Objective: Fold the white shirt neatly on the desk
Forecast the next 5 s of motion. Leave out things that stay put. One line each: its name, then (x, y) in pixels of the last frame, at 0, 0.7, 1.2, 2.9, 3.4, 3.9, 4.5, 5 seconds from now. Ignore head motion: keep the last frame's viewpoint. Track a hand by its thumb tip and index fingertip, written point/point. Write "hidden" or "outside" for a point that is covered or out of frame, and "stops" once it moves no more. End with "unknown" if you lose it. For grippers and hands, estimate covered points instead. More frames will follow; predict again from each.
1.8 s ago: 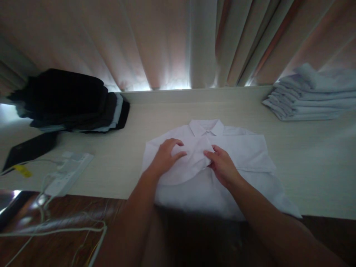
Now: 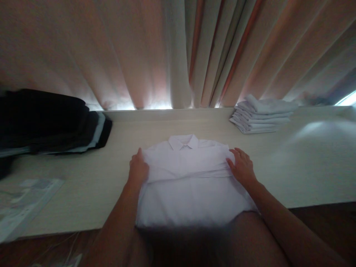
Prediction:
white collared shirt: (188, 182) (184, 182) (179, 174) (184, 225) (187, 260) (180, 246) (173, 234) (173, 232)
left hand: (148, 160)/(146, 149) (164, 155)/(157, 145) (158, 140)/(156, 135) outside outside unknown
right hand: (228, 158)/(230, 151) (196, 154)/(195, 145) (189, 141)/(190, 134) unknown

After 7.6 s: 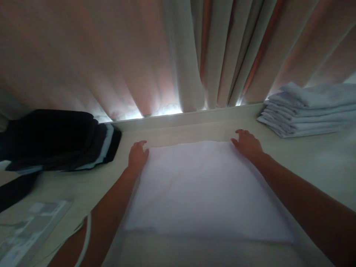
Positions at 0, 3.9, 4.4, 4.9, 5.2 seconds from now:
white collared shirt: (201, 189) (188, 256) (196, 232) (184, 226) (184, 224)
right hand: (231, 142)/(233, 136) (223, 265)/(203, 258) outside (206, 254)/(206, 217) (204, 240)/(202, 207)

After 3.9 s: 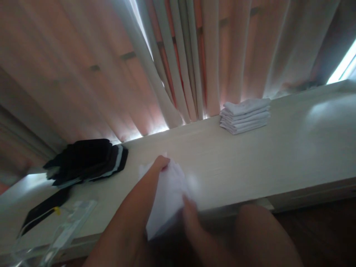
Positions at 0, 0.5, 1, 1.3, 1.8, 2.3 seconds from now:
white collared shirt: (168, 194) (175, 190) (170, 192) (171, 192) (173, 189) (173, 189)
right hand: (183, 193)/(177, 198) (188, 206)/(177, 225) (182, 202)/(182, 185) (179, 192)/(178, 177) (180, 178)/(175, 169) (184, 185)/(178, 180)

